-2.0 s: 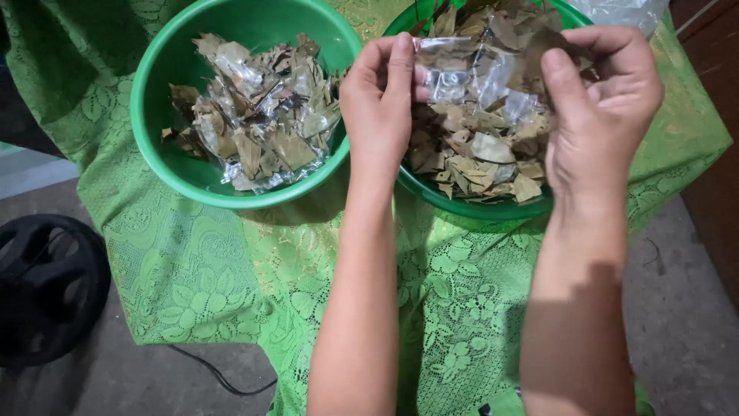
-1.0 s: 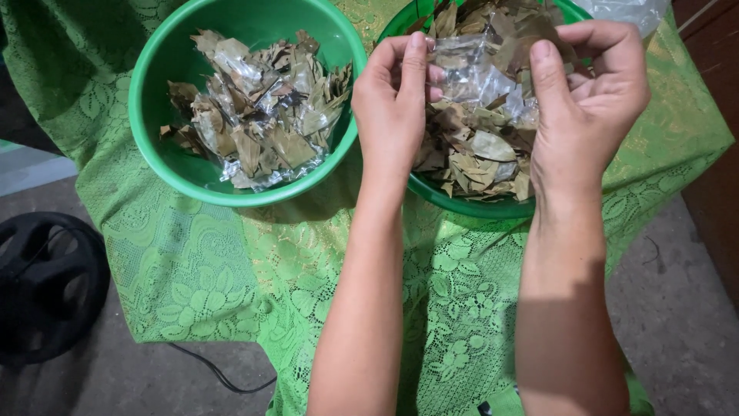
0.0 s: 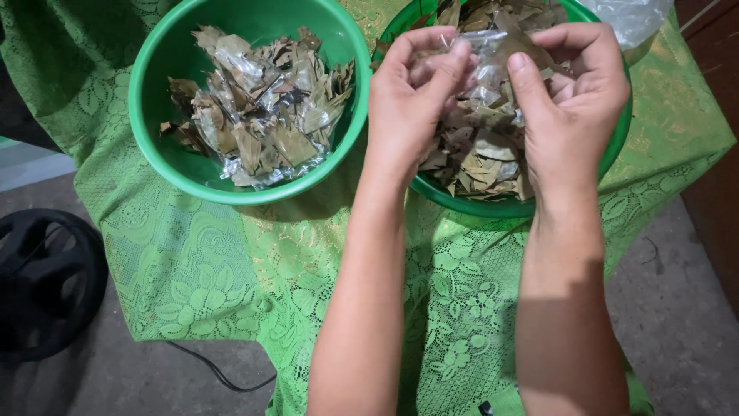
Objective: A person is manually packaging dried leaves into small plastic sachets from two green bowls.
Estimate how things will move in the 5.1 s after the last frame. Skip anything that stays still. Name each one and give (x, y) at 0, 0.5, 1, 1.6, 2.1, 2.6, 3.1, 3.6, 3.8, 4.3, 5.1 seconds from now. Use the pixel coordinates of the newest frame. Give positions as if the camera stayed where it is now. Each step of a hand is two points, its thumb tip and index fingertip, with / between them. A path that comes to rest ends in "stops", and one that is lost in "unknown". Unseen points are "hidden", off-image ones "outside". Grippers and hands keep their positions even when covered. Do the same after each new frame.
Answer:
small clear plastic sachet: (476, 61) (477, 70) (464, 72) (469, 80) (473, 80) (465, 88) (475, 80) (480, 79) (469, 82) (471, 93) (445, 88)
dark brown dried leaf: (510, 55) (498, 66) (501, 72) (483, 77) (470, 79) (468, 86) (468, 80) (478, 78) (465, 80) (464, 89) hidden
left hand: (466, 54)/(456, 36) (466, 47)/(456, 46) (481, 98)/(460, 61) (484, 103)/(467, 64) (482, 107)/(461, 60) (497, 113)/(462, 21) (473, 105)/(466, 71) (479, 100)/(475, 72) (481, 102)/(481, 75) (487, 110)/(464, 19) (451, 118)/(443, 57)
right hand: (515, 57)/(543, 42) (495, 72)/(516, 64) (497, 79)/(532, 48) (503, 84)/(510, 59) (499, 84)/(527, 52) (486, 85)/(487, 56) (488, 88)/(513, 68) (497, 86)/(510, 64) (490, 87)/(514, 72) (504, 84)/(516, 69) (503, 156)/(502, 152)

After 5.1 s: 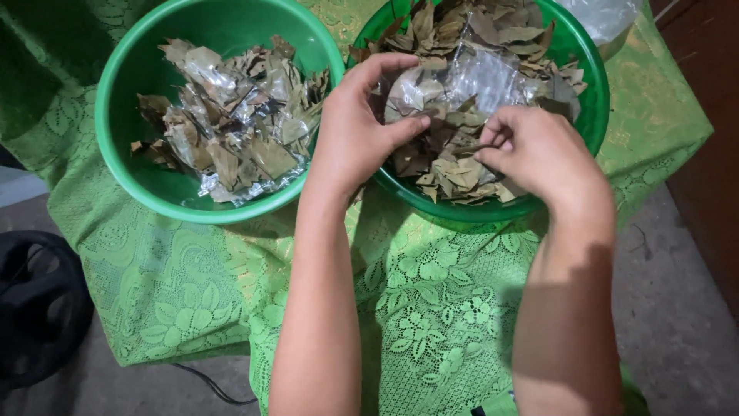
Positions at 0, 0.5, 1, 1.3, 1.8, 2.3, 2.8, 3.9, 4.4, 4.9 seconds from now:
small clear plastic sachet: (418, 95) (420, 98) (429, 102) (425, 101) (427, 99) (440, 104) (439, 110) (409, 80) (428, 88) (424, 90)
pale green dried leaf piece: hidden (484, 88) (471, 94) (480, 88) (480, 83) (456, 97) (437, 104) (401, 77) (419, 84) (416, 85)
yellowish dried leaf piece: hidden hidden hidden hidden hidden hidden hidden (438, 135) (486, 53) (474, 66)
left hand: (426, 125)/(414, 64) (428, 132)/(419, 70) (437, 140)/(432, 74) (439, 137)/(429, 71) (445, 129)/(429, 67) (451, 140)/(443, 73) (453, 143)/(444, 77) (422, 109)/(401, 49) (436, 115)/(417, 56) (439, 113)/(417, 59)
right hand: (482, 159)/(481, 155) (516, 89)/(511, 70) (498, 88)/(508, 74) (512, 81)/(521, 68) (506, 82)/(518, 71) (482, 93)/(496, 79) (473, 102)/(494, 73) (445, 127)/(442, 106) (503, 64)/(528, 54) (489, 74)/(511, 63)

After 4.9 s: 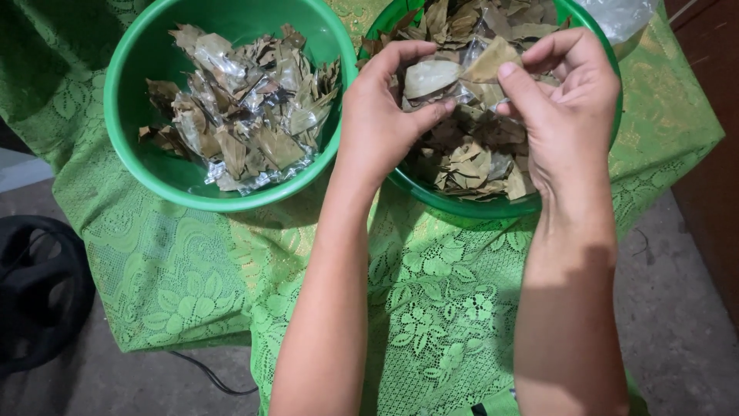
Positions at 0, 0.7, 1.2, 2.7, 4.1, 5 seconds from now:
small clear plastic sachet: (439, 83) (433, 90) (432, 97) (435, 89) (449, 85) (449, 80)
pale green dried leaf piece: (431, 77) (426, 86) (426, 93) hidden hidden hidden
yellowish dried leaf piece: (491, 60) (467, 93) (459, 118) (458, 98) (460, 81) (467, 80)
left hand: (452, 107)/(434, 51) (441, 106)/(427, 68) (444, 108)/(430, 80) (447, 87)/(425, 48) (451, 96)/(455, 56) (453, 90)/(465, 52)
right hand: (506, 68)/(530, 58) (479, 93)/(493, 75) (470, 106)/(474, 92) (464, 77)/(498, 45) (462, 88)/(506, 40) (464, 94)/(497, 66)

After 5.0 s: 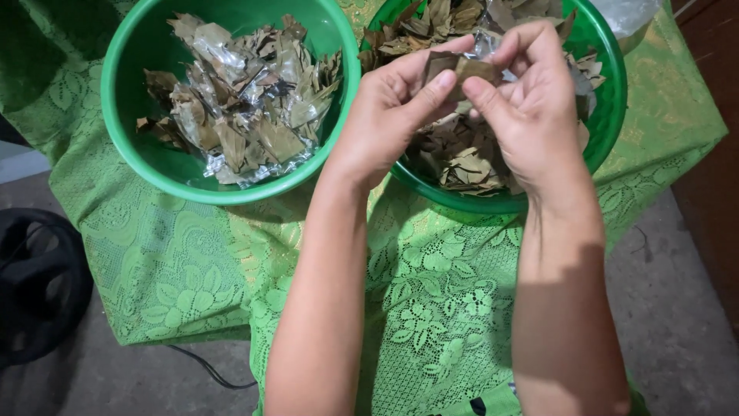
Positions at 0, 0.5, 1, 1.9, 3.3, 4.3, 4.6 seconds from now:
small clear plastic sachet: (453, 72) (450, 73) (451, 63) (400, 45) (420, 63) (431, 71) (444, 73)
yellowish dried leaf piece: (471, 72) (455, 73) (451, 59) hidden hidden hidden hidden
olive dried leaf piece: hidden hidden hidden hidden hidden (511, 68) (527, 54)
left hand: (457, 82)/(470, 44) (457, 86)/(466, 44) (454, 67)/(464, 33) (399, 52)/(376, 11) (387, 42)/(394, 31) (396, 45)/(408, 41) (409, 53)/(415, 46)
right hand: (468, 86)/(502, 58) (461, 86)/(501, 31) (475, 60)/(519, 23) (451, 108)/(456, 83) (639, 10)/(661, 9) (523, 71)/(539, 66) (520, 64)/(545, 38)

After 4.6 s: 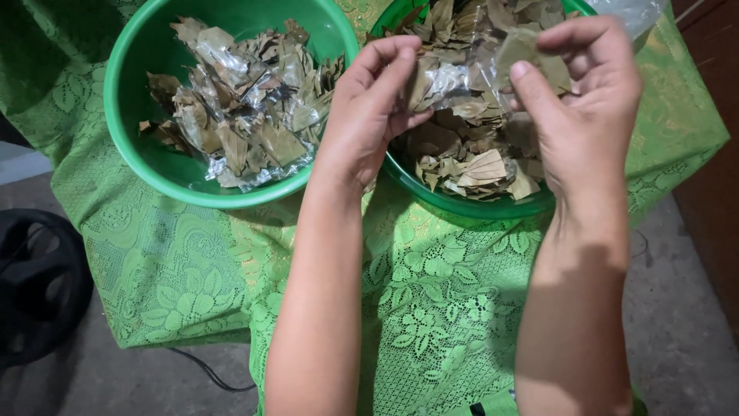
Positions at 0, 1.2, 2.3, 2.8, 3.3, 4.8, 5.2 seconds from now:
olive dried leaf piece: (531, 60) (514, 80) (515, 88) (518, 73) (516, 59) (499, 70) (484, 72)
left hand: (413, 58)/(419, 51) (440, 71)/(429, 36) (451, 78)/(441, 40) (451, 75)/(440, 31) (454, 76)/(441, 30) (463, 75)/(449, 28) (458, 75)/(440, 23)
right hand: (524, 70)/(550, 44) (500, 68)/(518, 62) (488, 80)/(496, 65) (510, 53)/(533, 51) (526, 38)/(548, 48) (490, 67)/(515, 44) (494, 68)/(511, 49)

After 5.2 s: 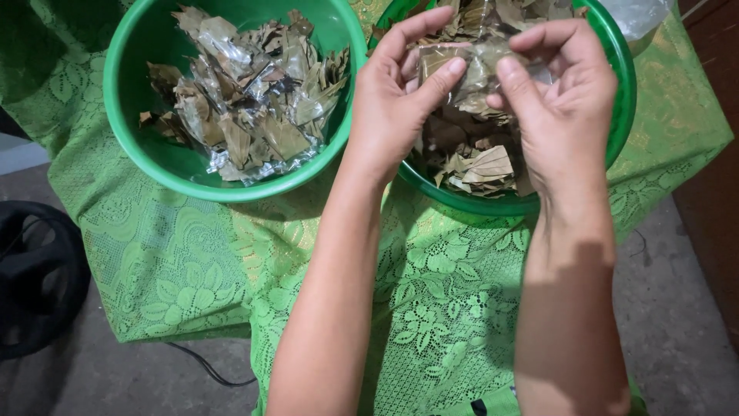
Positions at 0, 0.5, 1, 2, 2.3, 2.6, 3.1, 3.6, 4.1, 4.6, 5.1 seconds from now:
small clear plastic sachet: (464, 72) (467, 73) (471, 63) (444, 50) (429, 38) (444, 51) (456, 62) (468, 60) stops
olive dried leaf piece: (492, 65) (492, 77) (499, 61) (458, 50) (448, 36) hidden hidden hidden hidden hidden hidden
tan ribbed dried leaf piece: (488, 164) (488, 164) (488, 164) (488, 164) (489, 161) (515, 124) (546, 43) (539, 43) (522, 54) (530, 44) (522, 56)
left hand: (466, 67)/(449, 14) (476, 72)/(467, 17) (475, 71)/(474, 50) (444, 57)/(439, 29) (429, 49)/(418, 19) (436, 55)/(431, 25) (446, 61)/(446, 38) (454, 66)/(453, 40) stops
right hand: (502, 62)/(521, 42) (472, 78)/(524, 38) (484, 66)/(545, 36) (529, 61)/(550, 44) (486, 170)/(483, 142) (509, 127)/(496, 95) (563, 38)/(592, 18) (555, 42)/(577, 30) (531, 51)/(552, 44) (540, 43)/(569, 39) (520, 52)/(545, 38)

